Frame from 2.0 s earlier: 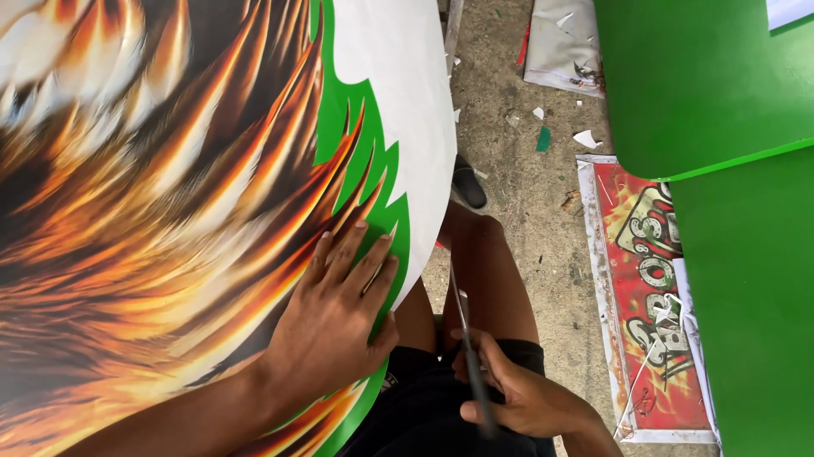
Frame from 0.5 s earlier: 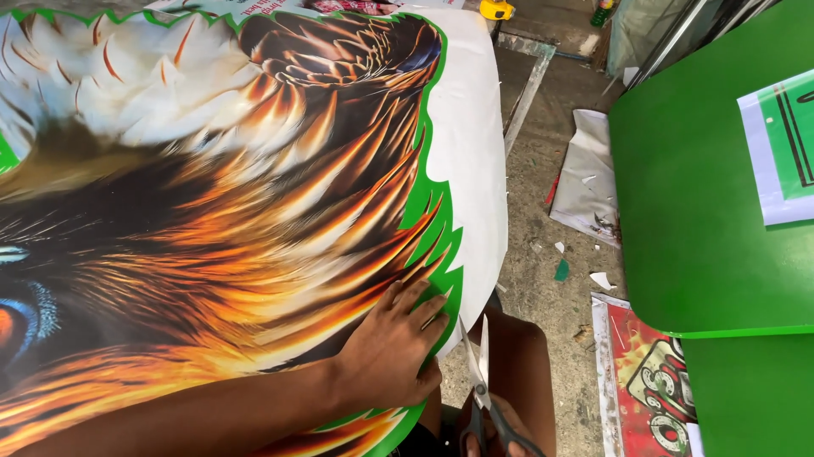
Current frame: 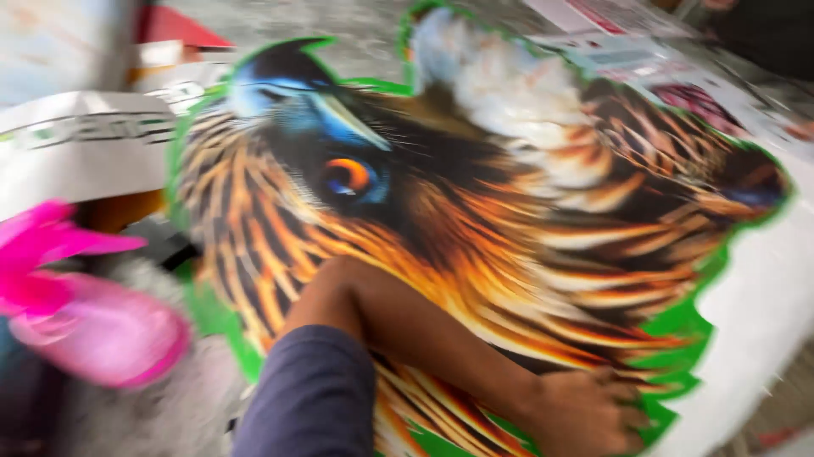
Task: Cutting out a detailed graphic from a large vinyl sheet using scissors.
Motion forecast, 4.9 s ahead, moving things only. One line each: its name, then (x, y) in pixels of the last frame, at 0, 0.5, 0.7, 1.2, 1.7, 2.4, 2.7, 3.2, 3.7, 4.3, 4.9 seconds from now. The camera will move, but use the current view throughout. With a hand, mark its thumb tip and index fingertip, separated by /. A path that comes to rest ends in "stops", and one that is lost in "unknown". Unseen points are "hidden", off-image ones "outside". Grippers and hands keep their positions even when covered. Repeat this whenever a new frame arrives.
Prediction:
vinyl sheet with eagle graphic: (464, 222) (487, 216) (469, 242) (529, 224) (555, 245) (596, 289) (606, 295) (630, 304) (622, 304) stops
left hand: (615, 453)/(626, 443) (628, 409)/(656, 394) outside outside/(672, 453) outside/(676, 454) outside/(678, 453) outside/(680, 456) outside stops

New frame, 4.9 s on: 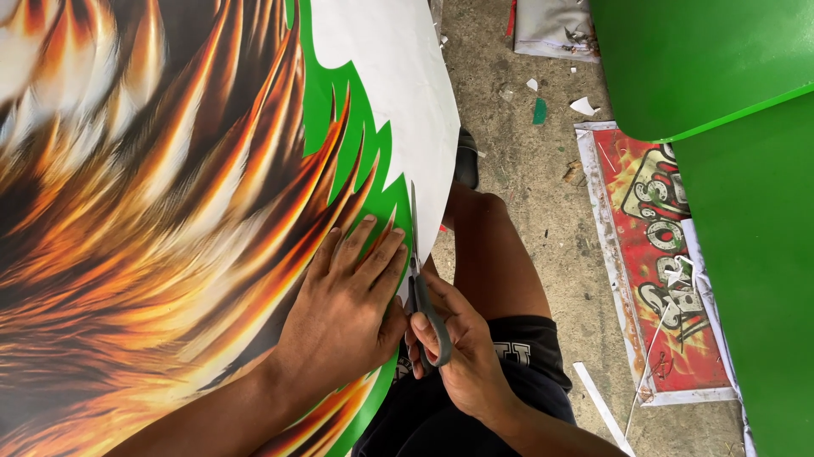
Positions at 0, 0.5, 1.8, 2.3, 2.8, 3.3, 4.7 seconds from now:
gray-handled scissors: (416, 272) (417, 271) (418, 262) (418, 261) (418, 262) (419, 257) (415, 227)
vinyl sheet with eagle graphic: (191, 216) (192, 219) (194, 211) (195, 209) (197, 210) (194, 209) (169, 210)
right hand: (418, 320)/(414, 271) (420, 320)/(416, 271) (422, 307)/(417, 259) (418, 308)/(417, 259) (420, 310)/(420, 259) (422, 310)/(424, 255) (412, 257)/(407, 217)

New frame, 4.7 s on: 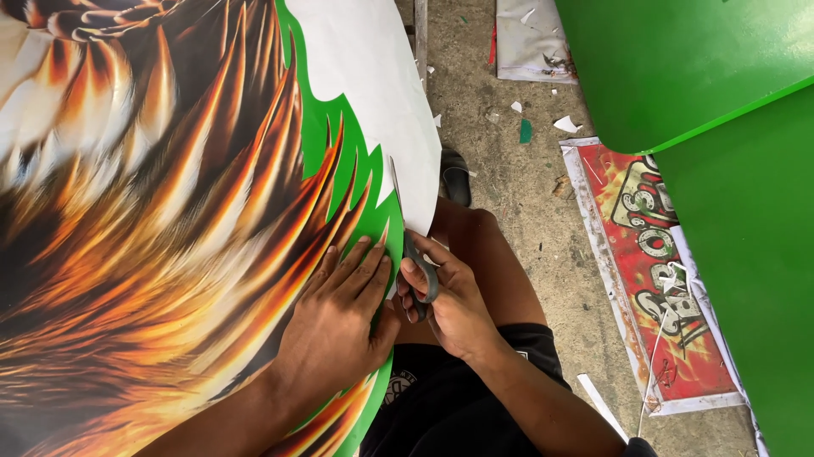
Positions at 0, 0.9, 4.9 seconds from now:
gray-handled scissors: (407, 237) (388, 145) outside
vinyl sheet with eagle graphic: (184, 228) (158, 239) hidden
right hand: (405, 265)/(400, 230) (385, 168)/(389, 141) outside

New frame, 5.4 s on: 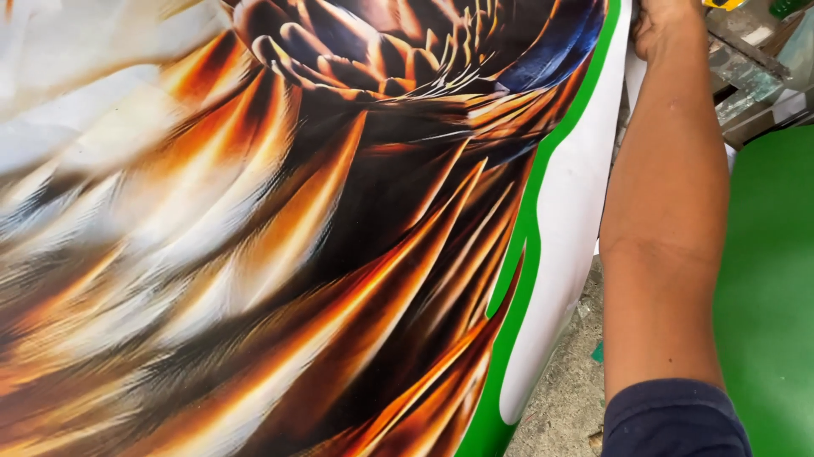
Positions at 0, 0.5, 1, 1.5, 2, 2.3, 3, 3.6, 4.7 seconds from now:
gray-handled scissors: (692, 59) (785, 129) outside outside outside hidden outside outside outside
vinyl sheet with eagle graphic: hidden (231, 333) outside outside outside outside (128, 331) outside outside
right hand: outside (804, 128)/outside outside outside outside unknown

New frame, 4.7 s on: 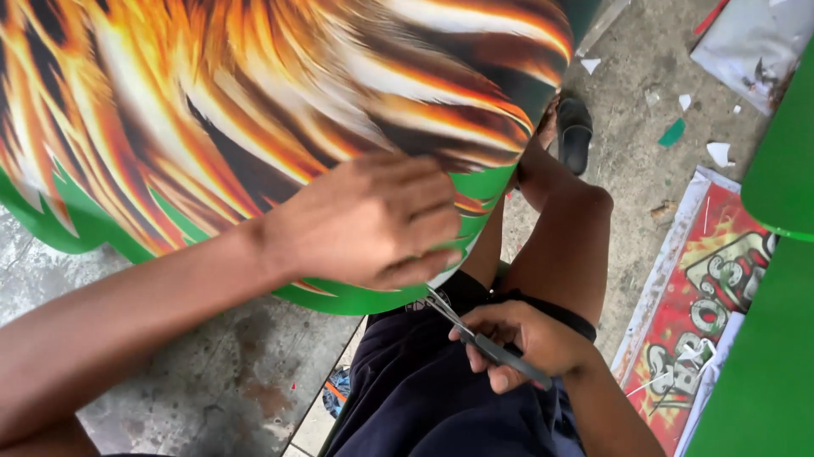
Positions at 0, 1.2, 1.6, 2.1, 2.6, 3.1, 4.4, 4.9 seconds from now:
gray-handled scissors: (473, 338) (492, 329) (487, 326) (484, 326) (487, 322) (453, 313) (487, 309) (492, 309)
vinyl sheet with eagle graphic: (273, 121) (331, 141) (328, 159) (324, 162) (331, 152) (284, 104) (280, 98) (279, 107)
left hand: (458, 243)/(429, 240) (433, 316)/(385, 329) (427, 317)/(385, 332) (422, 324)/(377, 340) (446, 335)/(470, 220) (366, 219)/(402, 134) (370, 264)/(393, 124) (371, 263)/(391, 125)
right hand: (489, 387)/(451, 337) (515, 380)/(463, 336) (513, 386)/(466, 329) (518, 379)/(455, 330) (519, 366)/(457, 320) (478, 375)/(436, 323) (507, 378)/(494, 312) (515, 379)/(497, 309)

